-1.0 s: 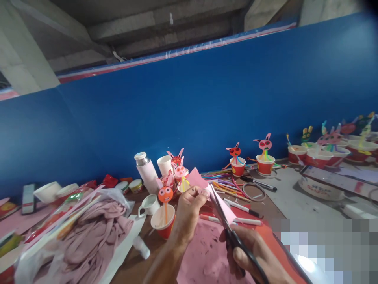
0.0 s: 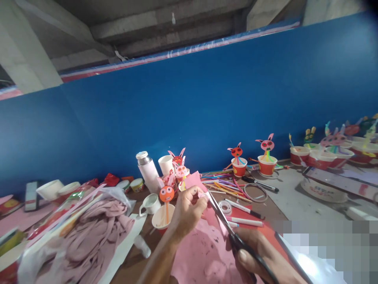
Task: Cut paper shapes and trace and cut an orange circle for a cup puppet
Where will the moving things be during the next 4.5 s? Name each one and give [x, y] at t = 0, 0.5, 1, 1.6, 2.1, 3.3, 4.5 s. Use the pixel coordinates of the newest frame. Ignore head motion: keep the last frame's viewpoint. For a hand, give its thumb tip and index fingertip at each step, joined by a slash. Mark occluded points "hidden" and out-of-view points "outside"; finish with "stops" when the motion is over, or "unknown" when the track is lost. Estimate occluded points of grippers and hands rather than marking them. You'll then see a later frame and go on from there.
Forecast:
pink paper sheet with cut edges: [207, 200] [212, 198] [222, 203] [230, 202] [227, 201] [223, 203] [227, 199]
left hand: [211, 197]/[207, 202] [215, 200]/[214, 206] [220, 201]/[215, 208] [223, 203]/[217, 209] [222, 202]/[218, 209] [221, 203]/[213, 209] [220, 207]/[218, 210]
right hand: [238, 253]/[231, 256] [235, 249]/[220, 240] [234, 247]/[219, 235] [235, 248]/[220, 235] [235, 247]/[221, 238] [232, 245]/[221, 238] [233, 246]/[222, 242]

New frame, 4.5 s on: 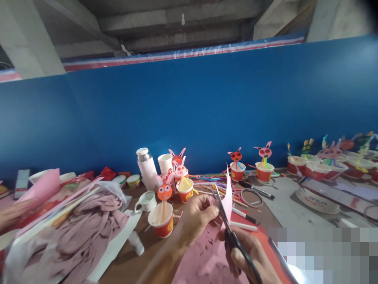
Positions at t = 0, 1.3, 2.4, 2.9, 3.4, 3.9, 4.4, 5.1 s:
black-handled scissors: [230, 232] [227, 238] [226, 239] [227, 235] [228, 235] [226, 237] [225, 238] [230, 232]
pink paper sheet with cut edges: [227, 201] [224, 207] [217, 209] [218, 207] [216, 205] [213, 207] [212, 209] [211, 201]
left hand: [220, 209]/[217, 212] [210, 215]/[209, 214] [207, 217]/[206, 217] [214, 208]/[212, 212] [214, 203]/[212, 210] [210, 207]/[207, 214] [207, 210]/[208, 213] [220, 204]/[214, 211]
right hand: [231, 248]/[219, 243] [222, 255]/[216, 247] [222, 257]/[217, 249] [223, 250]/[217, 245] [225, 250]/[215, 246] [224, 252]/[213, 248] [222, 256]/[213, 249] [228, 246]/[218, 239]

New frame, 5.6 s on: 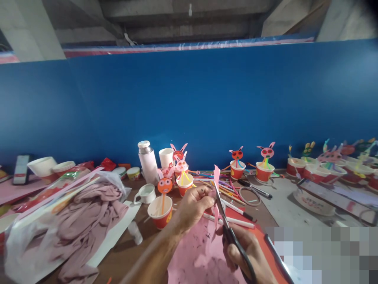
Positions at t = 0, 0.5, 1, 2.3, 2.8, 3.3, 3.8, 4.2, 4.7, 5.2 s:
pink paper sheet with cut edges: [216, 204] [219, 211] [213, 213] [211, 223] [206, 232] [206, 233] [203, 235] [206, 230] [206, 233] [203, 236]
right hand: [226, 244]/[215, 235] [224, 246]/[215, 236] [223, 245]/[216, 238] [224, 241]/[216, 238] [226, 249]/[222, 252] [225, 249]/[217, 241] [225, 248]/[217, 241] [227, 243]/[220, 239] [227, 246]/[218, 242] [226, 247]/[215, 239]

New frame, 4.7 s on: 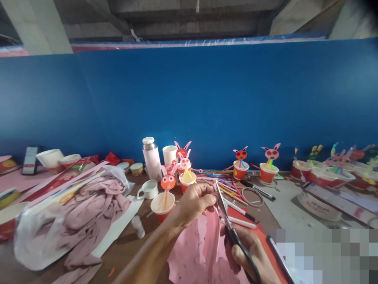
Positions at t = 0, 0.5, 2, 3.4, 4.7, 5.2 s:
black-handled scissors: [230, 228] [230, 229] [236, 234] [225, 225] hidden hidden
pink paper sheet with cut edges: [210, 231] [208, 234] [210, 237] [199, 221] stops
small pink paper cutout: hidden hidden hidden [177, 227] [180, 234] [189, 252]
left hand: [218, 197]/[217, 200] [219, 199]/[215, 202] [214, 204]/[215, 207] [177, 221]/[180, 222] [178, 235]/[179, 241] [191, 244]/[192, 255]
right hand: [231, 245]/[221, 240] [231, 246]/[218, 237] [233, 251]/[227, 241] [222, 236]/[212, 234] unknown

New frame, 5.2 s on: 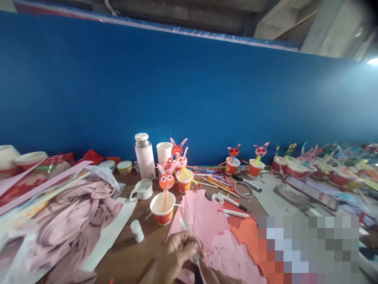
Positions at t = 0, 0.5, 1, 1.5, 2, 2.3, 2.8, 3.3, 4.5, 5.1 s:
pink paper sheet with cut edges: [201, 215] [201, 215] [204, 218] [226, 200] [228, 181] [213, 185] stops
small pink paper cutout: [198, 249] [165, 241] [152, 255] [138, 266] [140, 270] [140, 271] [192, 226] [190, 226] [195, 235] [200, 239]
left hand: [202, 242]/[201, 251] [173, 238]/[170, 245] [158, 250]/[156, 259] [137, 262]/[141, 265] [147, 264]/[143, 271] [145, 267]/[141, 275] [195, 225]/[195, 225] [192, 224]/[191, 225] [195, 235]/[199, 230] [199, 246]/[205, 241]

